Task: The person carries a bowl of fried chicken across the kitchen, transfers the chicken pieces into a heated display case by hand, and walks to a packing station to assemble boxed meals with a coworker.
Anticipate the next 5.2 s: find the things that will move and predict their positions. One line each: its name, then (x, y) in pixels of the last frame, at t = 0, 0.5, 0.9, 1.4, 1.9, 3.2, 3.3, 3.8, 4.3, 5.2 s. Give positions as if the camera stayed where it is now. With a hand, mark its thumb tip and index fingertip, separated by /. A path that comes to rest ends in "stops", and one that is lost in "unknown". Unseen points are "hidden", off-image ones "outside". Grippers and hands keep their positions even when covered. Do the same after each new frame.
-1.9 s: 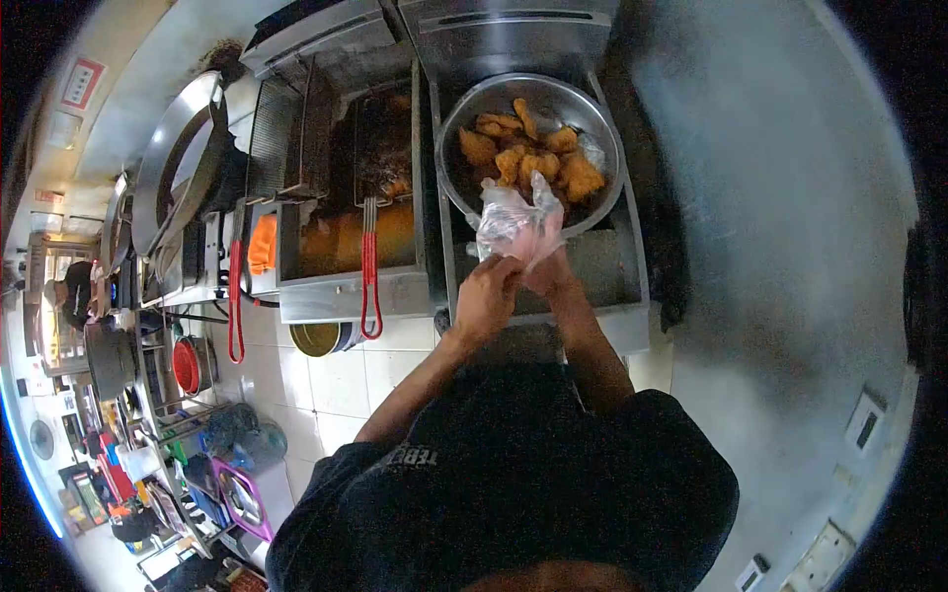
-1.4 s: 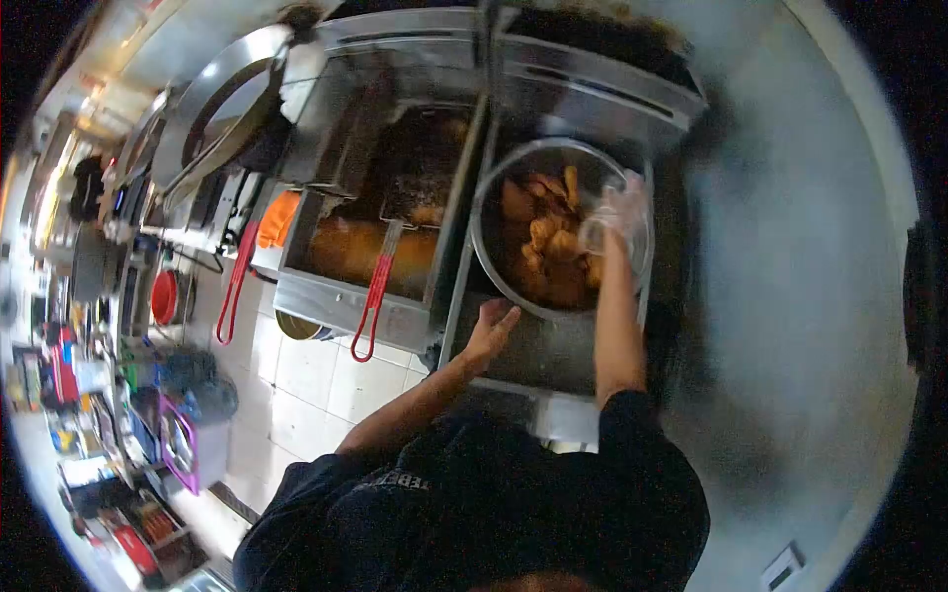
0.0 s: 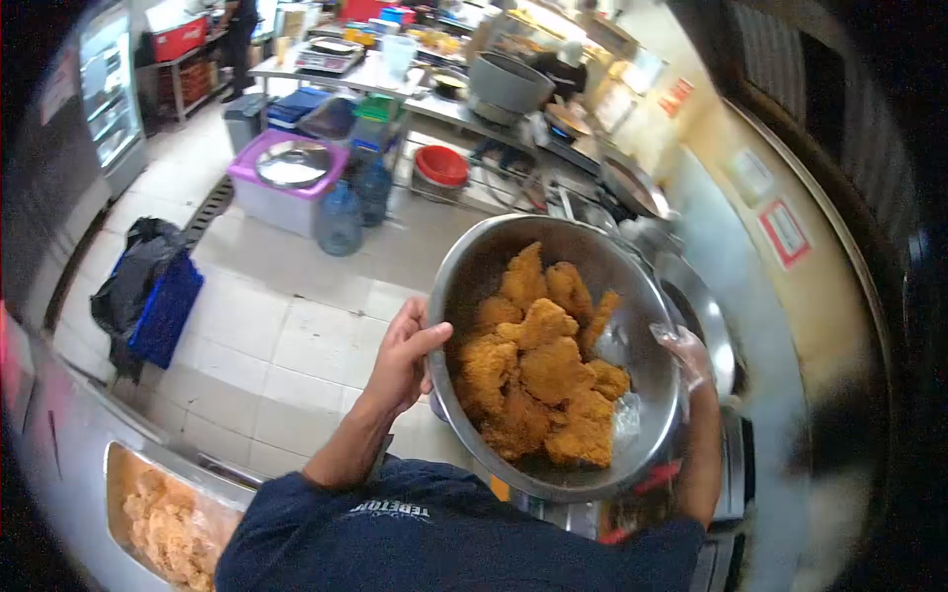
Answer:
large steel bowl of fried chicken: (554, 357) (322, 234) (226, 179) (186, 126) (179, 88) (265, 38) (274, 39) (327, 38) (369, 48) (420, 75)
left hand: (444, 326)/(437, 321) (231, 203)/(229, 210) (160, 179)/(165, 181) (139, 117)/(146, 118) (145, 75)/(150, 75) (252, 20)/(256, 21) (262, 21)/(266, 22) (332, 18)/(332, 20) (378, 29)/(375, 29) (413, 60)/(411, 60)
right hand: (665, 333)/(662, 330) (400, 189)/(393, 187) (276, 117)/(274, 124) (225, 84)/(228, 89) (212, 58)/(213, 63) (289, 28)/(289, 30) (297, 29)/(297, 31) (337, 38)/(338, 40) (377, 47)/(377, 50) (439, 73)/(438, 75)

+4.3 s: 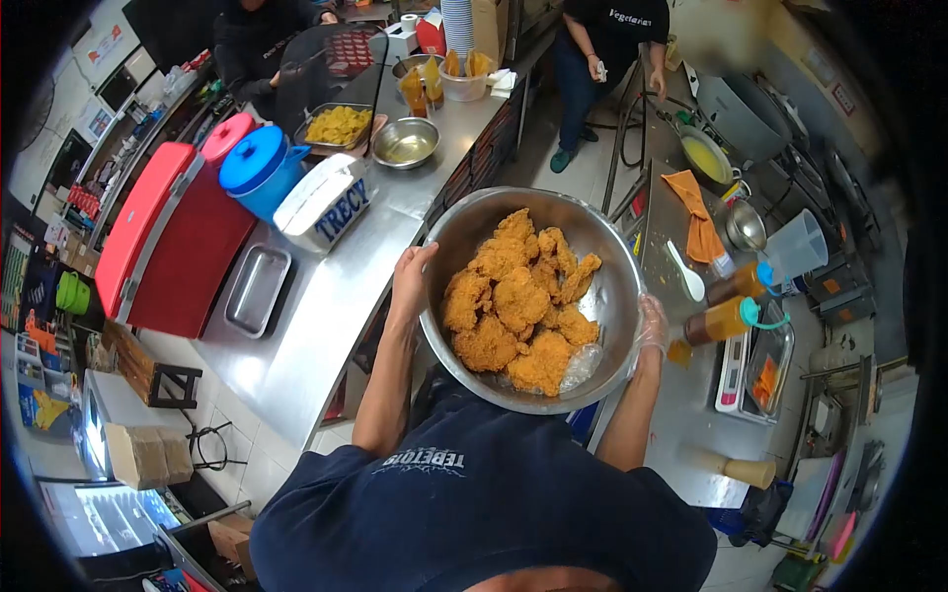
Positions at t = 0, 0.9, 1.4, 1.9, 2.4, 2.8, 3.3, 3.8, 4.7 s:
large steel bowl of fried chicken: (532, 299) (512, 118) (502, 109) (495, 114) (497, 105) stops
left hand: (433, 241)/(426, 255) (448, 126)/(450, 133) (442, 128)/(448, 133) (445, 128)/(450, 131) (445, 129)/(449, 132) (443, 122)/(451, 125) (441, 121)/(453, 124) (441, 124)/(453, 125) (439, 126)/(452, 132)
right hand: (643, 295)/(642, 293) (567, 97)/(566, 103) (538, 89)/(539, 95) (521, 40)/(522, 46) (540, 90)/(546, 100) (553, 115)/(557, 128) (569, 127)/(557, 124) (567, 131)/(558, 129) (554, 114)/(563, 117)

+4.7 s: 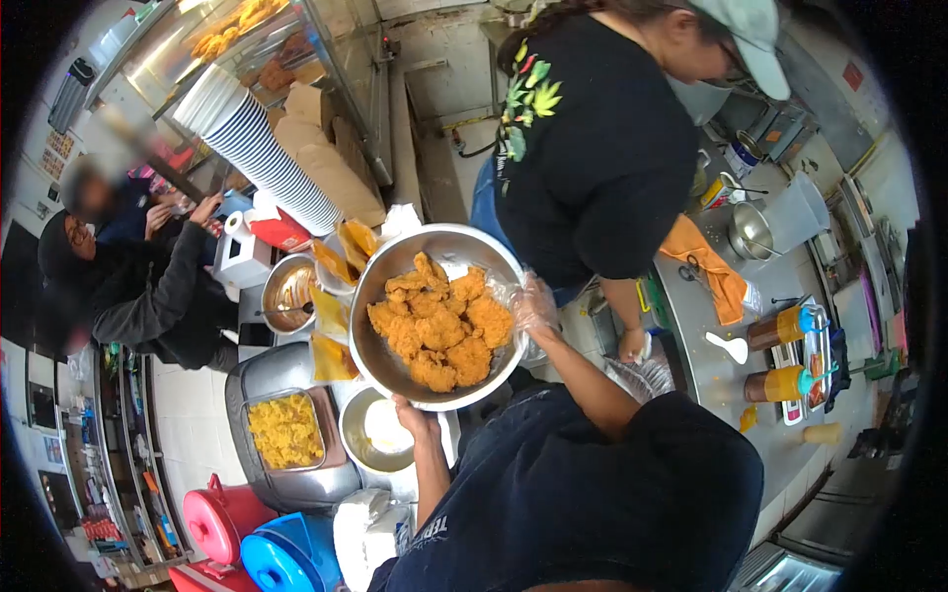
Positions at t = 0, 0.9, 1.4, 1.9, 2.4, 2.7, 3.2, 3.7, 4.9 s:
large steel bowl of fried chicken: (440, 315) (431, 323) (432, 321) (438, 319) (445, 319) (447, 320) (453, 316) (442, 309) (437, 343)
sliding glass display door: (353, 74) (353, 74) (353, 74) (353, 74) (353, 74) (353, 74) (353, 74) (353, 74) (325, 5)
right hand: (517, 288)/(526, 278) (487, 292)/(518, 269) (493, 281)/(517, 270) (496, 297)/(511, 290) (510, 280)/(515, 279) (507, 286)/(513, 279) (511, 285)/(517, 279) (506, 278)/(509, 277) (329, 10)/(329, 0)

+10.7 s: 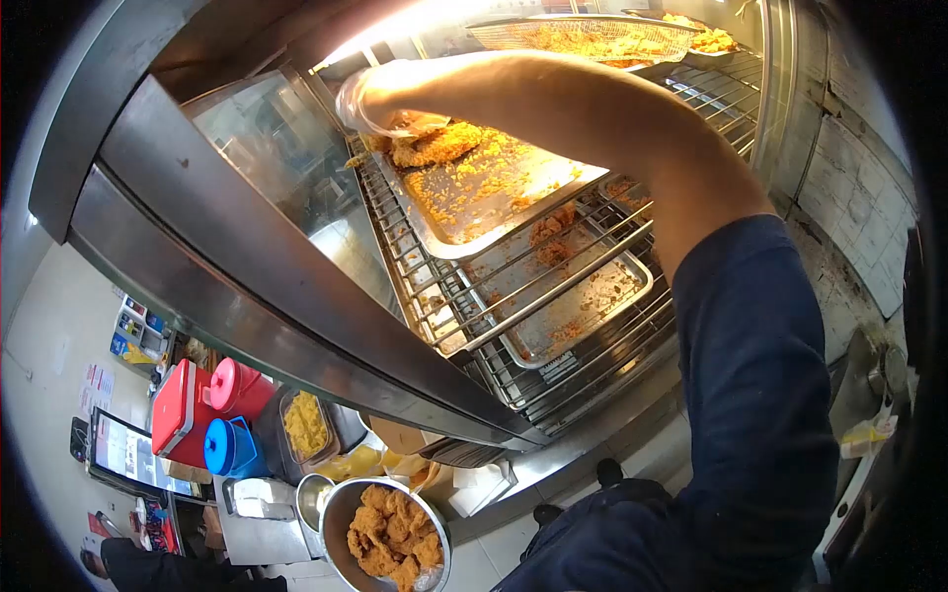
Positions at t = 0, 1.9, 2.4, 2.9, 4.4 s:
wire mesh tray of fried food: (581, 41) hidden hidden (529, 82) hidden

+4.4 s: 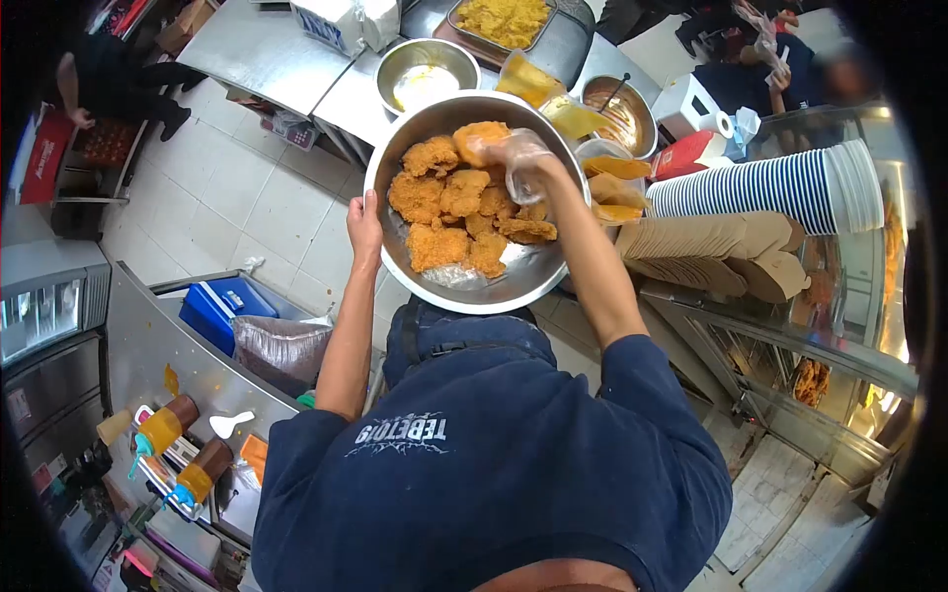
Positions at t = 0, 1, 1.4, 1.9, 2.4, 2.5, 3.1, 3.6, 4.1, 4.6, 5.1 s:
handful of fried chicken pieces: (480, 144) (439, 193) (483, 182) (841, 468) (906, 334) (908, 306) (900, 298) stops
left hand: (369, 191)/(377, 204) (373, 191)/(381, 195) (375, 189)/(384, 193) (374, 186)/(386, 191) (378, 187)/(372, 185) (367, 184)/(376, 190) (374, 183)/(380, 191) (371, 182)/(374, 195) (380, 182)/(375, 186) (402, 175)/(398, 166) (474, 239)/(475, 223)
right hand: (487, 153)/(506, 155) (439, 210)/(452, 199) (492, 213)/(507, 180) (834, 488)/(845, 466) (907, 355)/(908, 331) (907, 333)/(908, 309) (888, 368)/(897, 363) (814, 440)/(837, 401) (616, 237)/(575, 187) (574, 217)/(555, 180) (510, 198)/(549, 172)

